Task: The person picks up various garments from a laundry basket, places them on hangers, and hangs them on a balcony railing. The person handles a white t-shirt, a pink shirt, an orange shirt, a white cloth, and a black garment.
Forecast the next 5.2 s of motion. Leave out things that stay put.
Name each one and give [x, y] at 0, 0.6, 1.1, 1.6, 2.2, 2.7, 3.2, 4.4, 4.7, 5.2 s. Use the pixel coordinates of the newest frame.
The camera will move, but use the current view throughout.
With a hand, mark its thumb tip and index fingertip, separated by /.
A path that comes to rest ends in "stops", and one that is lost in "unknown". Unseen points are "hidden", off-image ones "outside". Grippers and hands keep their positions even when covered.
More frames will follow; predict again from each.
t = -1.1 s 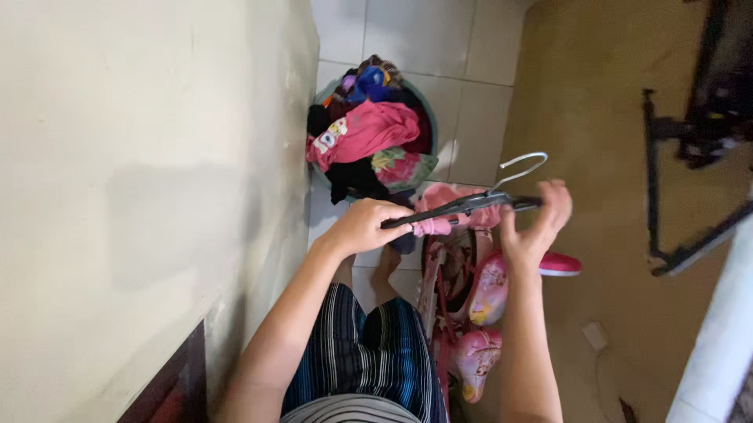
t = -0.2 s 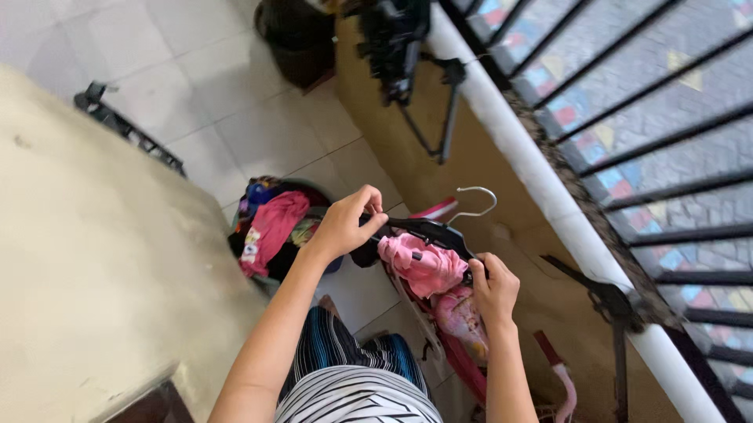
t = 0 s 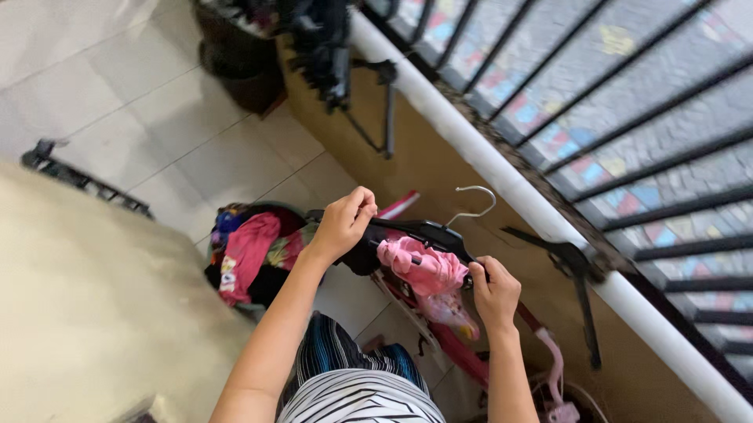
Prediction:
black hanger with pink and black garments: [412, 249] [555, 310] outside outside outside hidden hidden hidden hidden hidden
left hand: [373, 205]/[369, 203] [536, 244]/[527, 242] [689, 387]/[699, 380] outside unknown
right hand: [474, 261]/[479, 262] [604, 352]/[606, 357] outside outside unknown

